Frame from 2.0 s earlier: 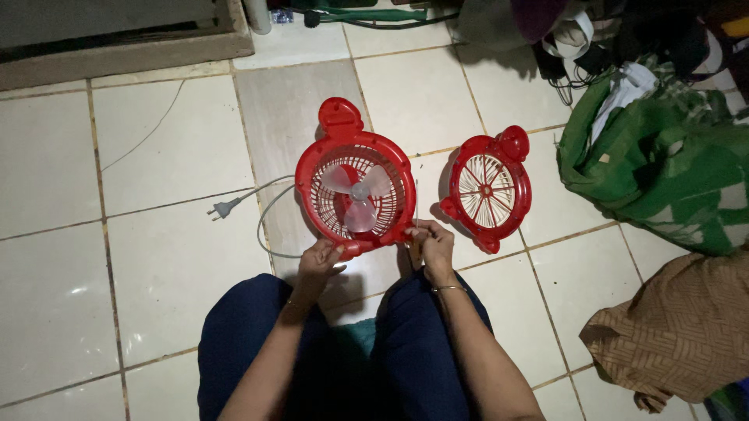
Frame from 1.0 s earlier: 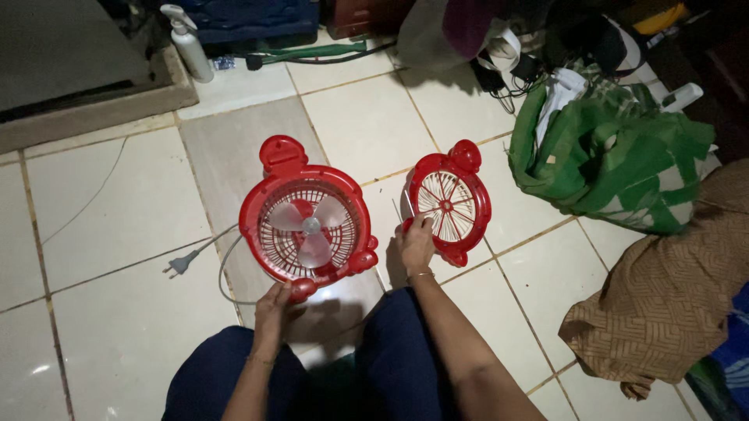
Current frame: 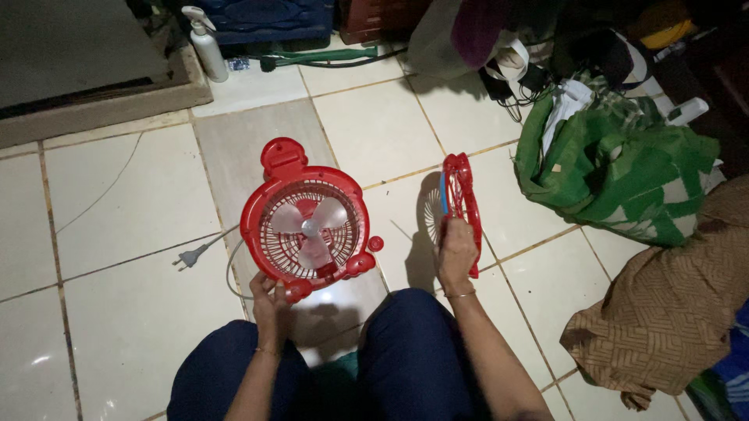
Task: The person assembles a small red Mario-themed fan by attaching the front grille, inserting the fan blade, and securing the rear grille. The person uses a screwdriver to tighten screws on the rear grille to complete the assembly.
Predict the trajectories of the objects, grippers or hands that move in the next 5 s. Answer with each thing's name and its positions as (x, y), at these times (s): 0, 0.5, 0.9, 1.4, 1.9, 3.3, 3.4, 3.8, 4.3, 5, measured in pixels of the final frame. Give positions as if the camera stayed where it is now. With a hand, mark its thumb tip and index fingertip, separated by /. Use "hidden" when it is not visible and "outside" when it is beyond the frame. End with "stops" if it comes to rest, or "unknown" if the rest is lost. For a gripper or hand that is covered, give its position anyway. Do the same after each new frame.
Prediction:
Mario-themed front grille: (459, 214) (448, 206) (428, 214) (385, 214) (379, 209) (344, 216) (342, 219) (301, 225) stops
yellow-handled screwdriver: hidden hidden hidden (374, 288) hidden (418, 234) (417, 236) (378, 234) (367, 233) (367, 231)
left hand: (279, 281)/(263, 271) (277, 282)/(249, 273) (310, 263)/(304, 243) (354, 229)/(357, 220) (351, 231)/(351, 219) (299, 233)/(291, 221) (296, 235)/(283, 222) (257, 248)/(237, 239) (254, 244)/(235, 239) (263, 247)/(240, 238)
right hand: (443, 231)/(447, 220) (445, 235)/(450, 226) (418, 260)/(418, 246) (378, 285)/(373, 271) (356, 262)/(368, 238) (406, 241)/(396, 231) (402, 241)/(395, 236) (357, 244)/(359, 235) (349, 241)/(354, 229) (350, 238)/(362, 226)

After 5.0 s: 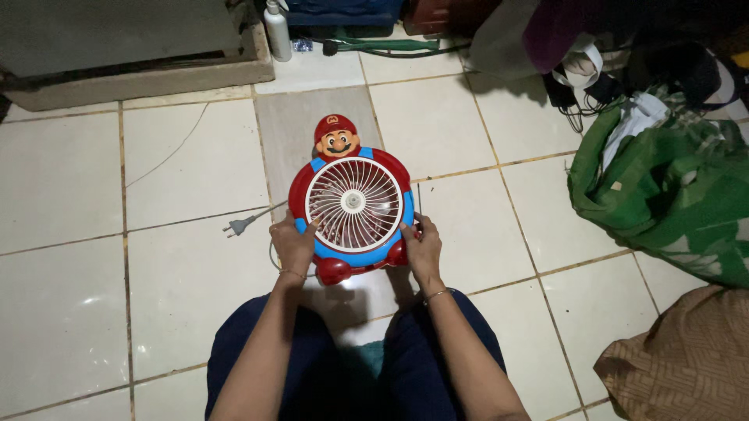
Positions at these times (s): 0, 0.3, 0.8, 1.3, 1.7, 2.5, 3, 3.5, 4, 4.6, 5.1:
red fan body with rear grille and blade: (351, 212) (350, 210) (352, 212) (351, 212) (351, 211) (365, 215) (366, 217) (368, 222) (371, 221) (362, 225) (361, 227)
Mario-themed front grille: (352, 202) (353, 202) (355, 205) (351, 207) (352, 208) (375, 215) (377, 218) (373, 220) (374, 218) (355, 224) (354, 230)
left hand: (318, 223)/(297, 211) (320, 226)/(297, 210) (321, 231)/(298, 218) (319, 229)/(299, 205) (303, 209)/(289, 197) (329, 214)/(319, 203) (317, 217)/(317, 215) (311, 222)/(310, 222) (315, 216)/(318, 223) (294, 226)/(301, 233) (294, 228)/(296, 224)
right hand: (403, 225)/(415, 215) (401, 231)/(414, 219) (399, 236)/(415, 223) (398, 237)/(413, 217) (403, 210)/(412, 200) (419, 216)/(417, 211) (420, 216)/(420, 211) (420, 218)/(418, 211) (422, 218)/(418, 218) (410, 217)/(406, 223) (399, 221)/(407, 218)

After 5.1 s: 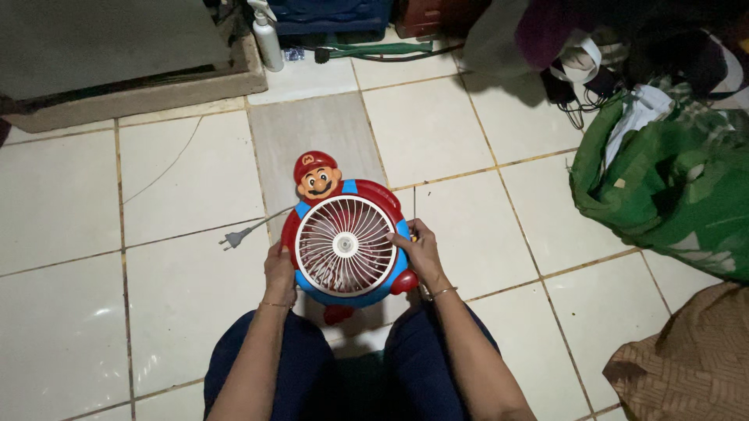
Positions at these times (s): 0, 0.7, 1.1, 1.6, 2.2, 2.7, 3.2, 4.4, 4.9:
red fan body with rear grille and blade: (345, 248) (357, 251) (364, 250) (385, 241) (397, 224) (377, 215) (383, 229) (333, 230) (328, 241)
Mario-themed front grille: (345, 244) (351, 249) (354, 249) (363, 249) (368, 234) (351, 229) (355, 244) (282, 238) (282, 252)
yellow-handled screwdriver: (414, 226) (427, 233) (433, 238) (435, 244) (426, 253) (389, 277) (358, 297) (431, 256) (419, 252)
left hand: (285, 244)/(288, 239) (306, 244)/(303, 235) (310, 234)/(316, 227) (356, 184)/(335, 174) (356, 176)/(318, 168) (344, 185)/(326, 162) (378, 231)/(356, 174) (288, 231)/(291, 229) (284, 248)/(288, 242)
right hand: (389, 235)/(398, 231) (394, 242)/(407, 239) (397, 245)/(413, 240) (400, 253)/(420, 244) (396, 258)/(416, 244) (376, 277)/(394, 262) (356, 294)/(356, 289) (419, 256)/(414, 264) (403, 255)/(401, 257)

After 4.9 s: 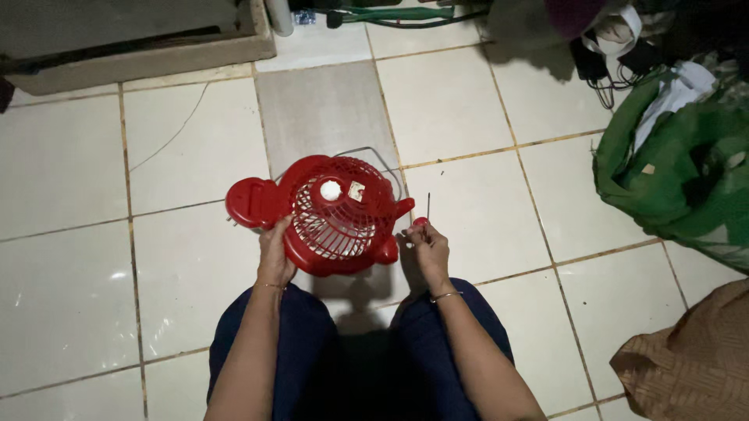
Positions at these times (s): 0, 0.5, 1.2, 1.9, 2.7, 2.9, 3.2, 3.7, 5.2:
red fan body with rear grille and blade: (332, 213) (323, 208) (351, 201) (349, 196) (341, 209) (342, 222) (345, 229) (343, 234) (355, 246)
Mario-themed front grille: (286, 222) (274, 213) (299, 196) hidden hidden hidden hidden hidden hidden
yellow-handled screwdriver: (427, 228) (425, 233) (461, 175) (441, 162) (445, 164) (435, 168) (426, 162) (400, 139) (331, 152)
small dark screw: (442, 173) (442, 173) (442, 173) (432, 173) (416, 173) (411, 182) (402, 174) (380, 160) hidden
left hand: (288, 219)/(292, 212) (279, 217)/(282, 210) (304, 200)/(308, 198) (307, 199)/(313, 192) (293, 206)/(302, 208) (289, 219)/(298, 211) (285, 223)/(294, 211) (288, 223)/(296, 206) (305, 232)/(314, 218)
right hand: (411, 230)/(408, 232) (413, 233)/(407, 235) (454, 176)/(453, 181) (440, 174)/(445, 171) (431, 164)/(431, 172) (419, 169)/(419, 177) (403, 168)/(405, 171) (384, 155)/(385, 159) (337, 174)/(340, 178)

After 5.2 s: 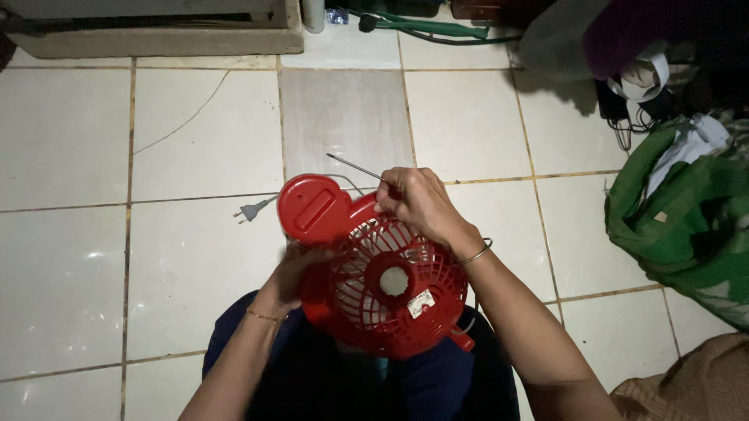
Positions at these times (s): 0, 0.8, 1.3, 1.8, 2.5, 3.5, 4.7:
red fan body with rear grille and blade: (384, 276) (379, 296) (383, 295) (373, 253) (371, 249) (378, 251) (382, 259)
yellow-handled screwdriver: (377, 177) (434, 252) (427, 248) (410, 214) (417, 210) (404, 203) (394, 203)
left hand: (334, 256)/(342, 240) (322, 289)/(334, 272) (325, 287)/(333, 251) (332, 248)/(333, 230) (339, 233)/(345, 226) (344, 237)/(350, 227) (345, 243)/(353, 242)
right hand: (379, 201)/(382, 206) (457, 271)/(437, 261) (436, 267)/(427, 255) (411, 217)/(408, 218) (415, 230)/(413, 213) (408, 212)/(403, 212) (397, 210)/(392, 201)

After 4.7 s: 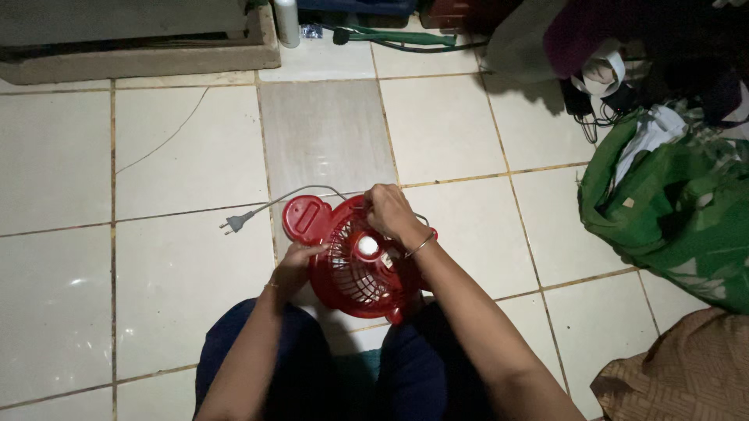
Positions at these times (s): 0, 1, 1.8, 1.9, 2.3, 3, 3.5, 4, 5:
yellow-handled screwdriver: (370, 202) (382, 207) (395, 205) (393, 207) (400, 201) (391, 209) (390, 206) (390, 210) (394, 212)
left hand: (325, 245)/(334, 244) (329, 242)/(332, 236) (329, 238)/(326, 221) (331, 237)/(328, 220) (325, 237)/(317, 233) (324, 231)/(318, 224) (323, 236)/(298, 233) (325, 230)/(324, 227) (341, 220)/(339, 212)
right hand: (372, 209)/(367, 201) (389, 211)/(391, 214) (397, 217)/(391, 204) (397, 216)/(388, 205) (399, 204)/(391, 209) (398, 215)/(394, 208) (388, 208)/(385, 217) (393, 211)/(391, 212) (397, 211)/(388, 215)

